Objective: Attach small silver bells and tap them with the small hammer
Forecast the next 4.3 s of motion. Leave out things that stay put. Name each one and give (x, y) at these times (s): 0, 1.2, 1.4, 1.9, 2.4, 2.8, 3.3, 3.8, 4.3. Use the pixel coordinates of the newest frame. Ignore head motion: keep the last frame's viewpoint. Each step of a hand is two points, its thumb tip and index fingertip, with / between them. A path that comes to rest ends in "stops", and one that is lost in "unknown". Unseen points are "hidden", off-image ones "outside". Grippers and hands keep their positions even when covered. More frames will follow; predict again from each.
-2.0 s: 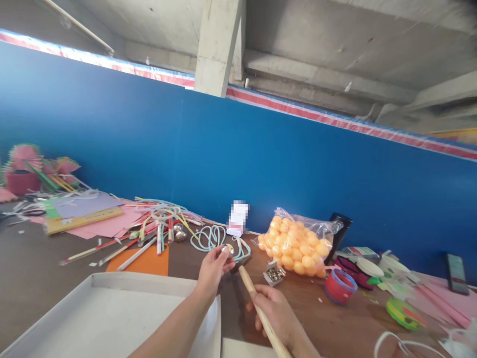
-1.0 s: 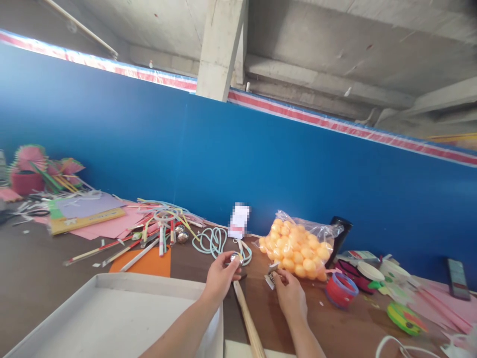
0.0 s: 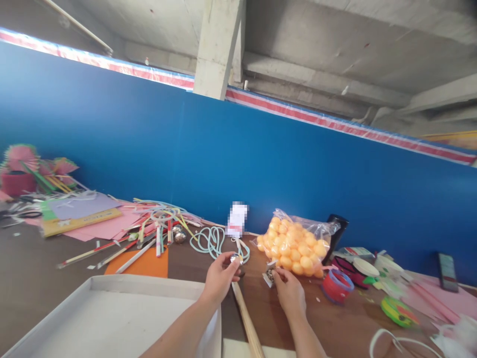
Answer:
small silver-studded ball: (236, 261) (242, 262) (246, 267) (249, 273) (250, 277) stops
left hand: (239, 256)/(236, 253) (241, 260)/(243, 255) (245, 264)/(248, 258) (251, 272)/(253, 266) (253, 273)/(255, 270) stops
right hand: (277, 269)/(275, 270) (271, 284)/(269, 286) (266, 274)/(264, 272) (259, 275)/(257, 274) (259, 277)/(257, 277) (259, 277)/(259, 280) stops

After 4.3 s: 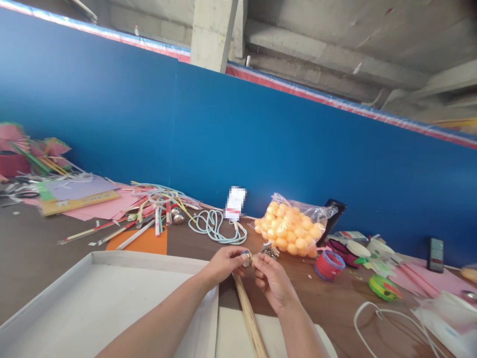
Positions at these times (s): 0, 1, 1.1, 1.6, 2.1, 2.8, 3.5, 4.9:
small wooden-handled hammer: (244, 301) (244, 301) (244, 301) (244, 301) (238, 284) (253, 261) (252, 262) (250, 263)
small silver-studded ball: (247, 259) (246, 259) (246, 259) (248, 255) (234, 237) (224, 232) stops
left hand: (249, 256)/(253, 252) (250, 257)/(255, 254) (250, 258)/(255, 253) (248, 253)/(253, 246) (232, 236)/(235, 231) (226, 230)/(226, 227) (227, 231)/(226, 227) (225, 229)/(226, 222)
right hand: (255, 257)/(255, 260) (253, 258)/(253, 261) (253, 257)/(254, 261) (258, 254)/(258, 257) (245, 297)/(245, 291) (251, 263)/(251, 248) stops

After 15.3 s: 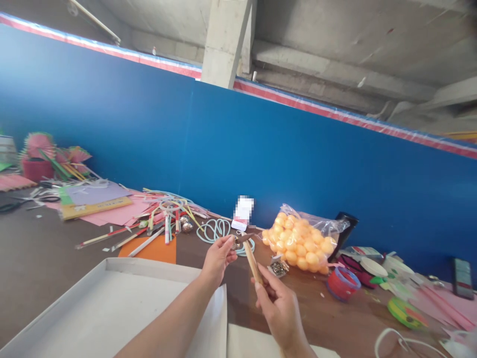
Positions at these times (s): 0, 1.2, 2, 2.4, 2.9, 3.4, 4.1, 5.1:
small wooden-handled hammer: (258, 280) (261, 298) (248, 311) stops
small box of silver pieces: (278, 267) (278, 267) (278, 267) (278, 268) (278, 269) (278, 268) (266, 266) (266, 266)
right hand: (258, 283)/(258, 263) (258, 282)/(252, 278) (269, 273)/(264, 279) (299, 268)/(293, 263) (293, 269)/(288, 258) (293, 273)/(288, 264) (293, 269)/(288, 264) (280, 260)/(275, 259)

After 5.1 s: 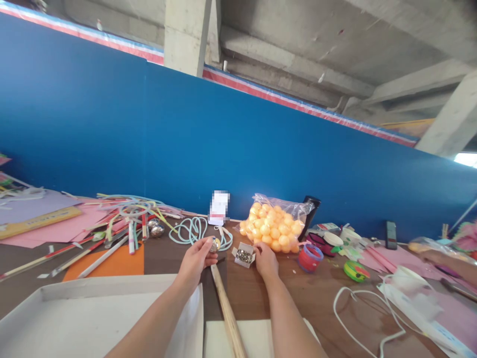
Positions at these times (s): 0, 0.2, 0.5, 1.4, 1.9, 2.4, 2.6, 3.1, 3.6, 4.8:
small silver-studded ball: (215, 245) (216, 244) (215, 245) (217, 246) (217, 246) (219, 249) (218, 250) (220, 251) stops
small box of silver pieces: (244, 256) (244, 255) (244, 256) (243, 256) (247, 256) (274, 260) (274, 260) (274, 260) hidden hidden
left hand: (213, 239)/(215, 238) (214, 239)/(215, 238) (213, 239)/(215, 238) (215, 240)/(216, 240) (216, 240)/(217, 240) (217, 241)/(218, 241) (218, 242)/(219, 241) (220, 243)/(221, 242) stops
right hand: (257, 248)/(254, 247) (256, 247)/(252, 243) (253, 250)/(250, 246) (255, 249)/(253, 249) (259, 255)/(257, 260) (260, 245)/(257, 241) (247, 244)/(243, 243) (248, 250)/(243, 253) (254, 252)/(250, 251) (251, 253)/(247, 257)

